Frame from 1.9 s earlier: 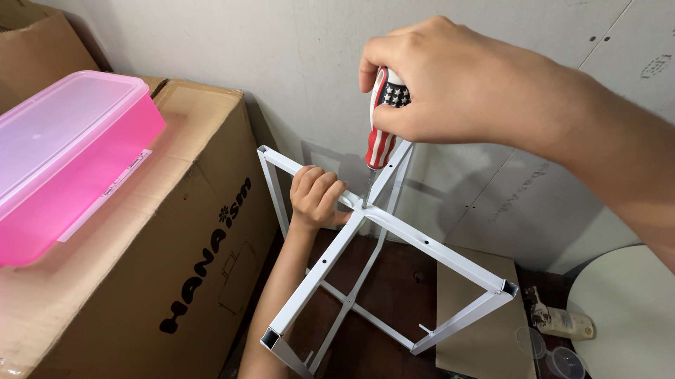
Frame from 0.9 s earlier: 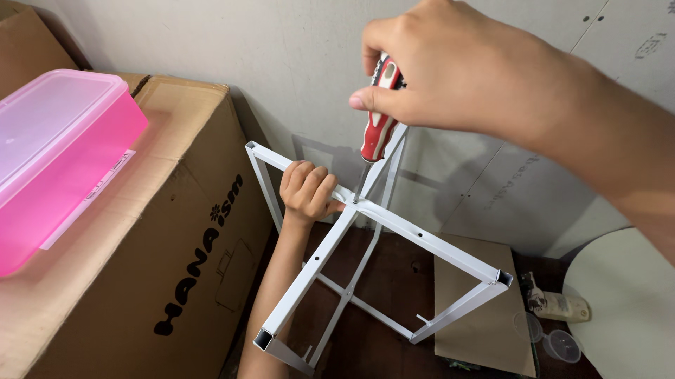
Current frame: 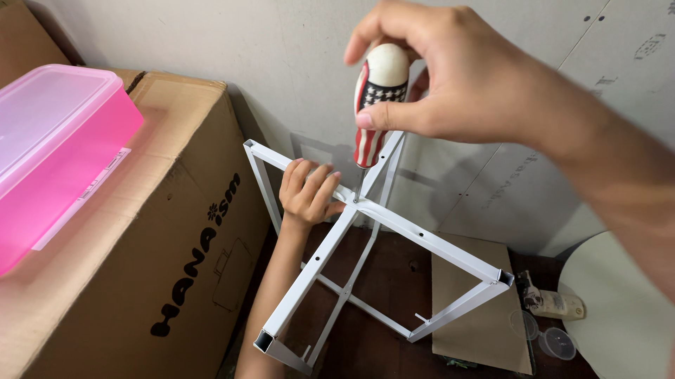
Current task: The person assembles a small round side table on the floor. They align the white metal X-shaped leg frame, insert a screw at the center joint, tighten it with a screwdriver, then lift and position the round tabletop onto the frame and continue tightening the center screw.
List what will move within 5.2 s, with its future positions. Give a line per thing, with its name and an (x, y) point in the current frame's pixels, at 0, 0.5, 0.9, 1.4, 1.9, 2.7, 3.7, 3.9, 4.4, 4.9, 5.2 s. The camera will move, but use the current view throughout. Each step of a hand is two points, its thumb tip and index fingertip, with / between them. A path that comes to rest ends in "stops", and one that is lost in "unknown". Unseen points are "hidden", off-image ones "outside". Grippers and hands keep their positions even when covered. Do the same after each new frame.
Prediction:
left hand: (352, 200)/(332, 173) (353, 201)/(336, 182) (351, 198)/(337, 182) (350, 199)/(335, 180) (350, 202)/(329, 197) (353, 211)/(355, 211) stops
right hand: (372, 117)/(359, 62) (378, 100)/(389, 40) (387, 82)/(386, 49) (375, 82)/(368, 43) (356, 88)/(362, 54) (358, 79)/(372, 27) (371, 73)/(354, 35) (361, 73)/(356, 28) (363, 78)/(349, 38) (387, 64)/(368, 23) (377, 81)/(362, 35)

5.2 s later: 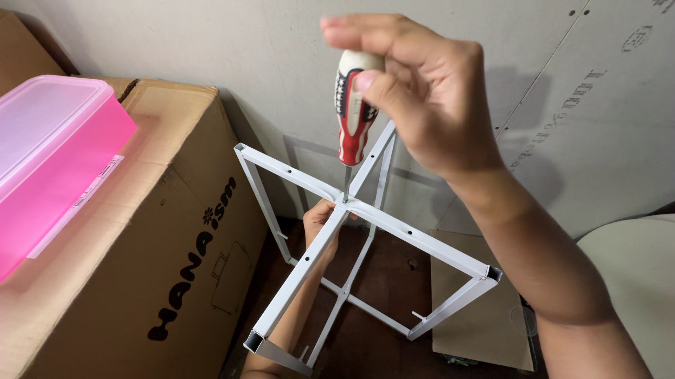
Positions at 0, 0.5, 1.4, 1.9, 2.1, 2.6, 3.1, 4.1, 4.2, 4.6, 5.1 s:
screwdriver with stars-and-stripes handle: (354, 126) (350, 123) (354, 123) (346, 124) (351, 120) (347, 120) (347, 119) (352, 132) (349, 133) (357, 134) (359, 168)
small silver screw: (345, 202) (346, 198) (344, 198) (345, 199) (345, 201) (346, 200) (347, 202) (342, 243) (343, 247) (342, 247) (351, 221)
right hand: (352, 81)/(332, 33) (349, 85)/(336, 38) (351, 72)/(338, 31) (334, 93)/(330, 52) (353, 83)/(328, 38) (337, 85)/(343, 47) (351, 79)/(327, 29) (351, 89)/(327, 36) (340, 99)/(329, 43) (350, 103)/(346, 51) (339, 191)/(355, 183)

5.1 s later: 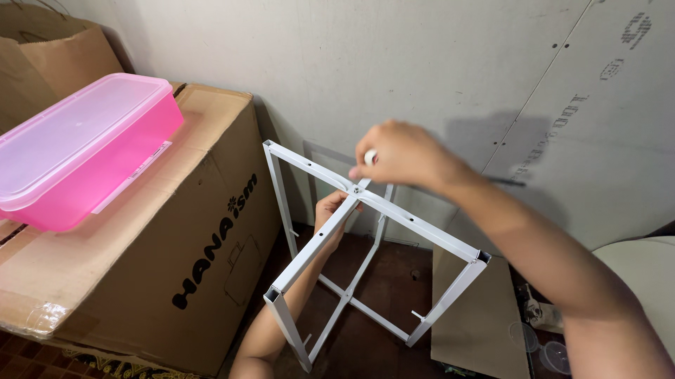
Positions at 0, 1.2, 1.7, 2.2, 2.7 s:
screwdriver with stars-and-stripes handle: (371, 159) (379, 159) (499, 310) (492, 355) (511, 314)
left hand: (357, 200)/(360, 201) (358, 202)/(361, 202) (361, 208)/(365, 204) (366, 225)/(369, 218) (358, 240)/(363, 240)
right hand: (354, 176)/(367, 172) (374, 175)/(377, 167) (470, 263)/(466, 260) (476, 312)/(473, 310) (515, 280)/(517, 271)

